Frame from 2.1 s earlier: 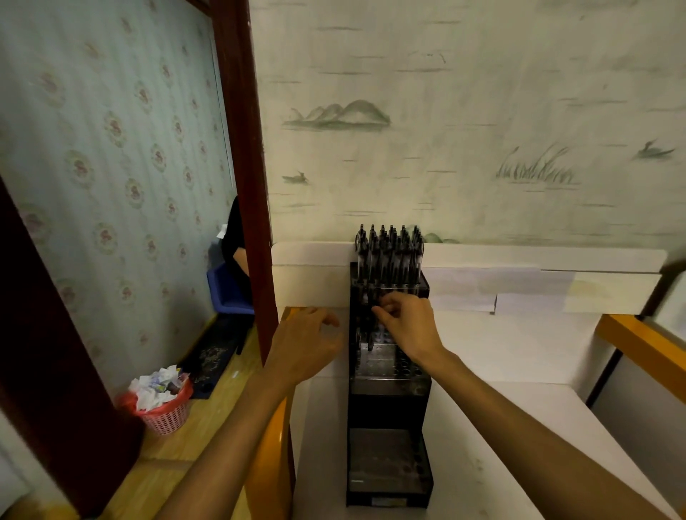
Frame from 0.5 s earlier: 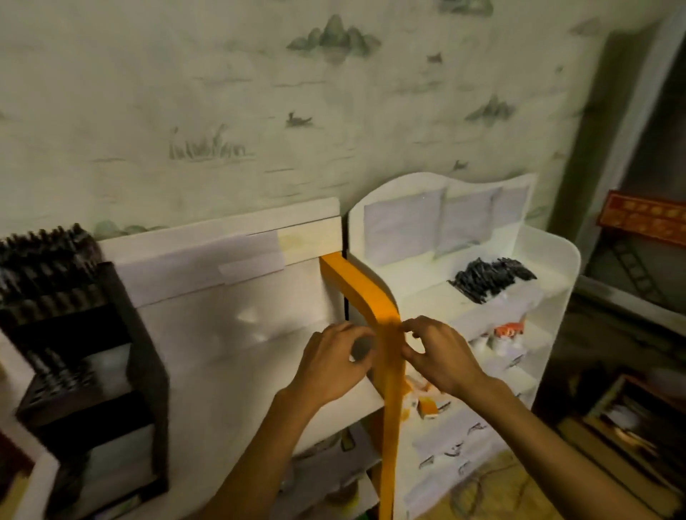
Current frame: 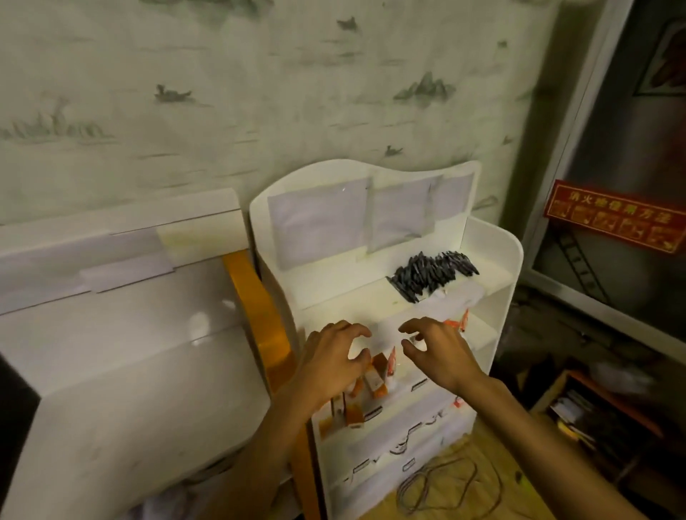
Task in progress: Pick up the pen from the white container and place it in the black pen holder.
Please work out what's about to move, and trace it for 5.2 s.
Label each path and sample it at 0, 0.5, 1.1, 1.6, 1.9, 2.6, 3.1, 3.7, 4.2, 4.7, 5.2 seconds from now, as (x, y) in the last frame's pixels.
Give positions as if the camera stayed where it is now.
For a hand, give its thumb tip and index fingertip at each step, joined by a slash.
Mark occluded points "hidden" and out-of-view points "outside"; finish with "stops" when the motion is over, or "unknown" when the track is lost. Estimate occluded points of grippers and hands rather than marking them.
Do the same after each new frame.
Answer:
bunch of black pens: hidden hidden hidden (406, 280) (403, 280) (386, 283) (387, 284) (377, 275) (381, 265) (375, 276) (379, 278)
left hand: (370, 347)/(372, 329) (396, 311)/(394, 304) (407, 295)/(396, 291) (412, 277)/(397, 278) (405, 285)/(395, 280) (390, 289)/(377, 293) (403, 287)/(374, 289) (383, 284)/(376, 284) (392, 259)/(391, 271) (381, 275)/(389, 284) (387, 272)/(389, 281)
right hand: (402, 340)/(399, 329) (436, 304)/(431, 298) (431, 281)/(427, 276) (430, 267)/(424, 264) (434, 266)/(425, 263) (429, 263)/(422, 262) (429, 264)/(423, 263) (422, 264)/(415, 263) (418, 261)/(409, 257) stops

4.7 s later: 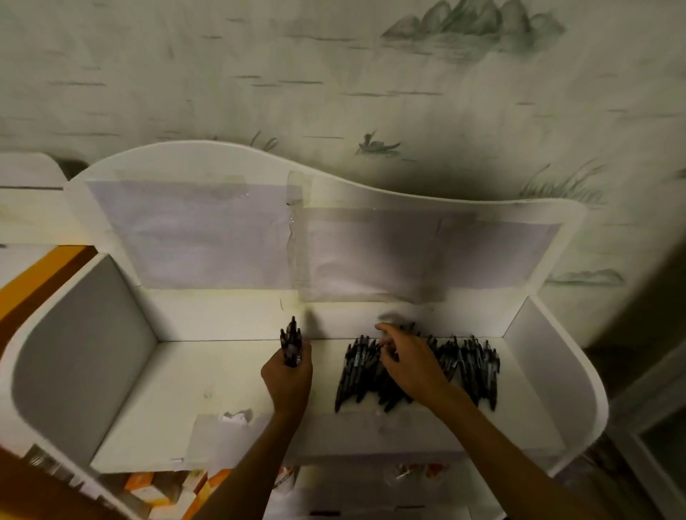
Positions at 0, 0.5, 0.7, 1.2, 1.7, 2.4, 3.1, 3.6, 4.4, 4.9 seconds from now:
bunch of black pens: (290, 343) (296, 347) (297, 358) (270, 337) (143, 340) outside outside outside outside outside
left hand: (307, 342)/(303, 366) (314, 343)/(311, 359) (310, 357)/(306, 373) (286, 366)/(269, 363) (166, 356)/(162, 360) outside outside outside outside outside
right hand: (382, 347)/(376, 323) (370, 347)/(364, 326) (365, 351)/(359, 331) (327, 341)/(319, 325) (221, 333)/(216, 318) outside outside outside outside outside

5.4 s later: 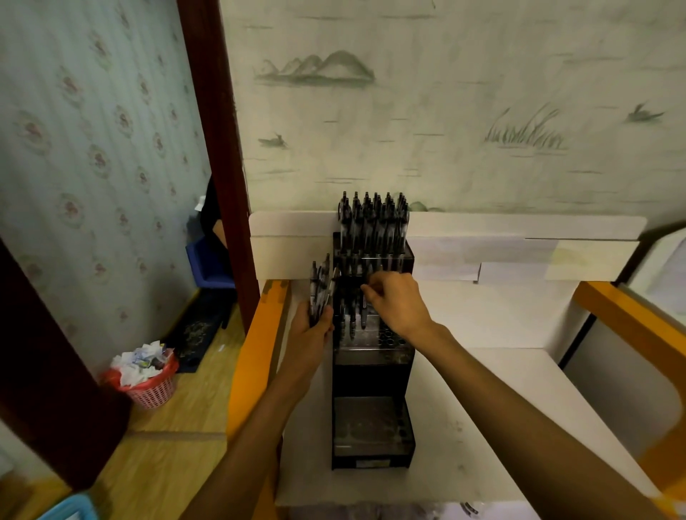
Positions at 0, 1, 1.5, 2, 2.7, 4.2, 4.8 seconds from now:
bunch of black pens: (319, 292) (327, 295) (319, 288) (331, 289) (350, 296) (348, 295) (357, 299)
black gel pen: hidden (367, 292) (378, 297) (376, 321) hidden hidden hidden
black gel pen: hidden hidden hidden hidden (374, 291) (390, 321) hidden
left hand: (329, 306)/(332, 298) (338, 303)/(345, 304) (325, 298)/(336, 301) (335, 300)/(346, 303) (358, 305)/(370, 314) (348, 303)/(359, 309) (362, 305)/(371, 315)
right hand: (364, 285)/(371, 296) (377, 279)/(373, 284) (385, 278)/(391, 290) (374, 300)/(385, 317) (381, 284)/(377, 282) (383, 300)/(395, 316) (400, 272)/(396, 277)

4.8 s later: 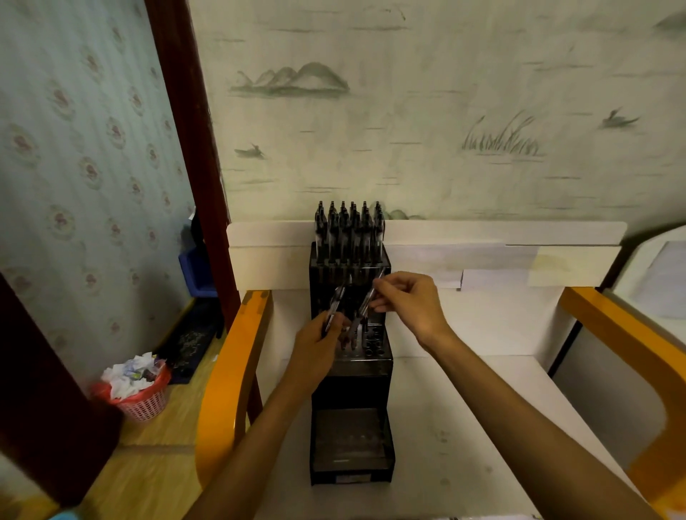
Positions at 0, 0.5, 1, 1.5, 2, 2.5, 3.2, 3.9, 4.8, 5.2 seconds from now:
bunch of black pens: (333, 309) (312, 300) (320, 300) hidden hidden hidden hidden hidden hidden hidden
black gel pen: (371, 293) (384, 302) (375, 325) hidden hidden hidden hidden hidden hidden hidden
black gel pen: hidden hidden hidden (332, 307) (334, 304) (321, 309) (323, 333) hidden hidden hidden
left hand: (339, 316)/(349, 325) (318, 311)/(321, 325) (316, 310)/(325, 328) (329, 318)/(332, 320) (313, 316)/(317, 313) (304, 320)/(305, 317) (306, 319)/(305, 311) (519, 382)/(522, 357) outside outside
right hand: (376, 281)/(372, 286) (384, 278)/(384, 283) (374, 299)/(381, 313) (358, 290)/(360, 306) (341, 280)/(343, 294) (318, 287)/(325, 302) (324, 315)/(329, 322) (538, 386)/(536, 369) outside outside

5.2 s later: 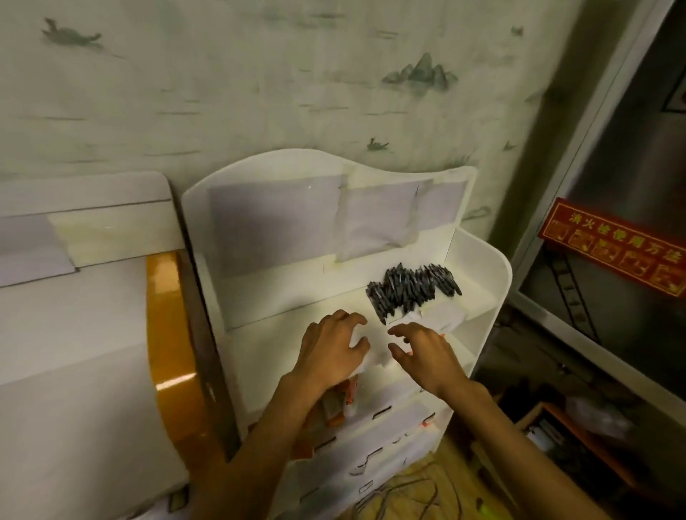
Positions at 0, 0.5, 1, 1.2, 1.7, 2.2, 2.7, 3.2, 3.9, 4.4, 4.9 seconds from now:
bunch of black pens: hidden hidden hidden hidden (370, 301) (369, 289) (370, 292) (348, 284) (347, 294) (328, 255) (207, 275)
left hand: (365, 335)/(366, 319) (378, 311)/(373, 302) (376, 308)/(367, 310) (376, 302)/(367, 309) (370, 299)/(361, 309) (377, 280)/(355, 295) (378, 299)/(368, 301) (363, 283)/(351, 285) (352, 301)/(353, 304) (340, 254)/(340, 270) (233, 282)/(238, 304)
right hand: (388, 343)/(388, 329) (406, 312)/(402, 304) (410, 288)/(404, 287) (411, 285)/(405, 282) (415, 283)/(408, 281) (420, 279)/(414, 276) (419, 280)/(413, 278) (405, 277)/(399, 277) (397, 278)/(391, 278) (353, 262)/(343, 259) (258, 270)/(244, 265)

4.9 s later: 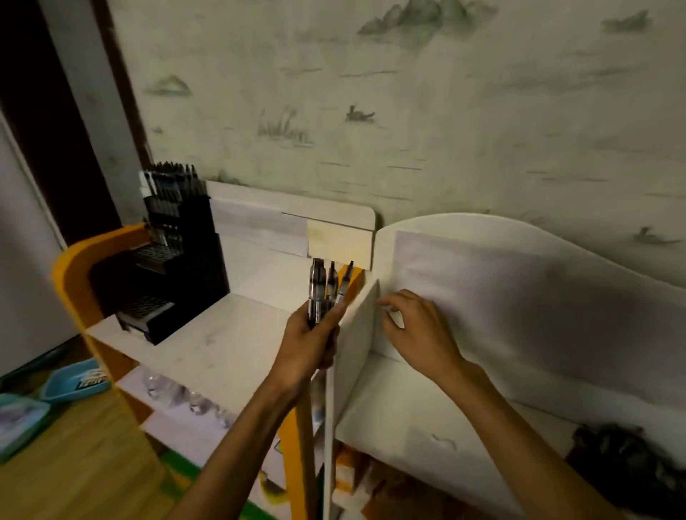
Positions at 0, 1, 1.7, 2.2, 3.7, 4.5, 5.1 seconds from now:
bunch of black pens: (325, 292) (114, 259) (117, 229) (126, 226) (128, 216) (130, 220) (124, 216)
black gel pen: hidden hidden hidden (133, 227) (150, 242) hidden hidden
black gel pen: hidden hidden hidden hidden hidden (138, 219) (157, 224)
left hand: (341, 307)/(334, 325) (120, 271)/(124, 272) (124, 245)/(121, 238) (129, 243)/(132, 231) (124, 222)/(135, 224) (131, 227)/(136, 228) (120, 218)/(132, 216)
right hand: (381, 311)/(375, 301) (160, 277)/(165, 271) (146, 240)/(151, 237) (136, 219)/(140, 225) (150, 228)/(159, 231) (139, 213)/(143, 214) (159, 210)/(168, 208)

